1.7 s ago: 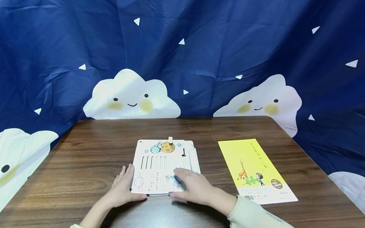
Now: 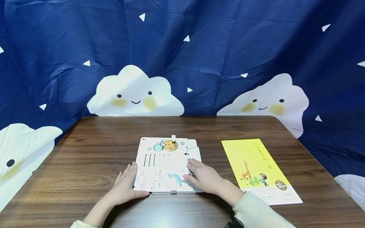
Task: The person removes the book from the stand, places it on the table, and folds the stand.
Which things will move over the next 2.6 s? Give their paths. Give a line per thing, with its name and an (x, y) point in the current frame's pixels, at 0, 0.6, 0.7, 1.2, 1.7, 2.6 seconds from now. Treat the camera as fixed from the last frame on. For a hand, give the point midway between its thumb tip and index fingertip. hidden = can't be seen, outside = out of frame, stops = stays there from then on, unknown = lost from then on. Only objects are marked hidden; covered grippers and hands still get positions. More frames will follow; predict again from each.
right hand: (190, 169) (180, 178) (179, 179) (179, 179) (179, 175) unknown

